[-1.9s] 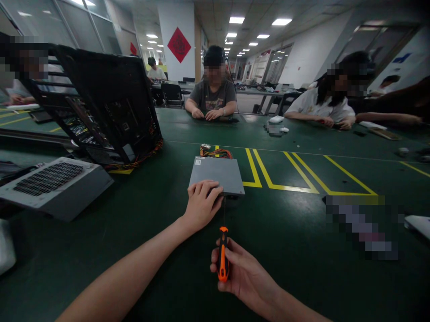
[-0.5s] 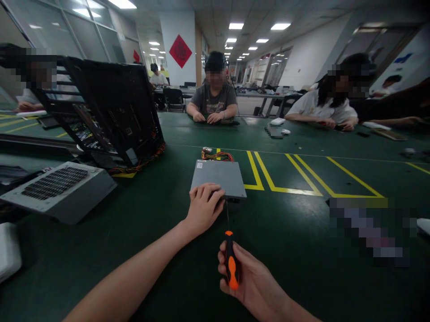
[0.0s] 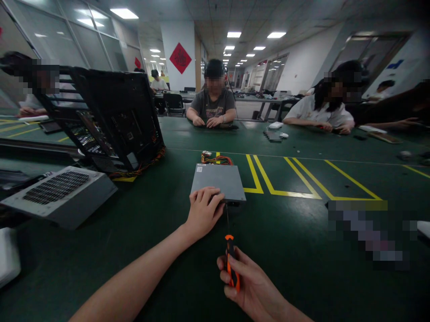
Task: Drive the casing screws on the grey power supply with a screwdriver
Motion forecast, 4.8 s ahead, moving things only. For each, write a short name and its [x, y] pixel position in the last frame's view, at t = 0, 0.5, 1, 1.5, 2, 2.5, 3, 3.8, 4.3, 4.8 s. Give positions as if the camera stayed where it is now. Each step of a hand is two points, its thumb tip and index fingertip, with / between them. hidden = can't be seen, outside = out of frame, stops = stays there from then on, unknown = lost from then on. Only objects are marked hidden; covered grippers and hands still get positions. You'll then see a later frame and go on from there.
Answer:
orange and black screwdriver: [230, 250] [231, 249] [230, 249] [229, 249] [231, 250] [239, 254] [235, 249] [230, 247] [239, 248] [238, 251]
right hand: [227, 255]/[227, 253] [230, 250]/[224, 249] [231, 246]/[221, 248] [232, 245]/[219, 246] [233, 248]/[223, 249] [236, 279]/[239, 248] [237, 272]/[225, 253] [236, 266]/[233, 254] [240, 261]/[241, 253] [240, 268]/[237, 248]

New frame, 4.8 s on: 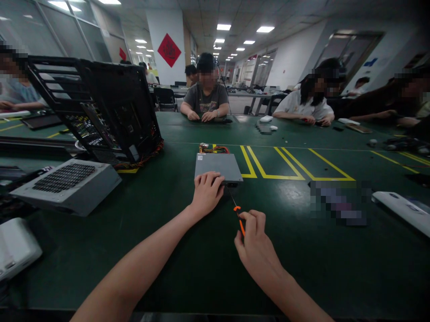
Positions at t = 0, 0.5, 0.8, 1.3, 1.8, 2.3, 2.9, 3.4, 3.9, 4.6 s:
orange and black screwdriver: [240, 218] [233, 220] [231, 218] [232, 218] [230, 218] [233, 218] stops
right hand: [242, 230]/[239, 216] [232, 242]/[226, 232] [231, 248]/[225, 230] [231, 249]/[225, 230] [231, 250]/[224, 230] [233, 244]/[236, 222] [235, 216]/[229, 217] [237, 213]/[228, 218] stops

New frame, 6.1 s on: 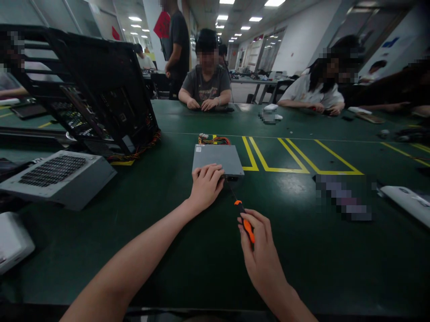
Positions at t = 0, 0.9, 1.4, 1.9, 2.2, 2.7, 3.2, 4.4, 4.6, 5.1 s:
orange and black screwdriver: [242, 212] [236, 208] [234, 206] [237, 209] [237, 211] [233, 215] [230, 216] stops
right hand: [243, 232]/[239, 217] [241, 231]/[232, 211] [237, 227]/[229, 210] [248, 231]/[228, 220] [236, 232]/[231, 227] [232, 248]/[229, 231] [234, 247]/[223, 233] [232, 247]/[226, 234] [233, 248]/[224, 231] [233, 247]/[223, 231]

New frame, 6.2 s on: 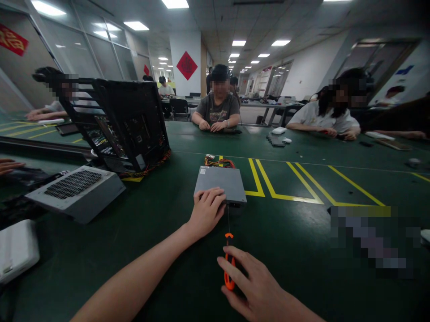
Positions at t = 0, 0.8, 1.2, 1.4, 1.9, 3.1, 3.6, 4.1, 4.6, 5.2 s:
right hand: [229, 288]/[221, 261] [229, 286]/[223, 266] [229, 290]/[219, 266] [230, 290]/[226, 271] [228, 287]/[225, 270] [228, 292]/[228, 270] [229, 290]/[228, 270] [233, 290]/[220, 268] [235, 290]/[225, 265] [234, 287]/[225, 266]

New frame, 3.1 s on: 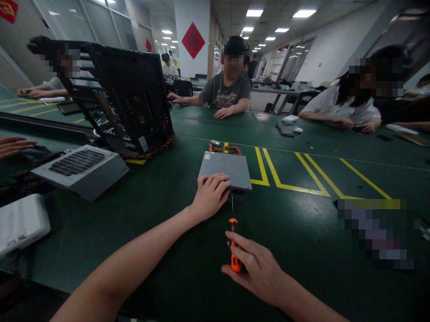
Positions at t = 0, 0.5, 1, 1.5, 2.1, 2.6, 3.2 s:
right hand: [229, 271]/[230, 252] [230, 270]/[230, 252] [233, 270]/[222, 249] [236, 270]/[227, 247] [235, 268]/[228, 248] [232, 269]/[229, 247] [232, 267]/[226, 245]

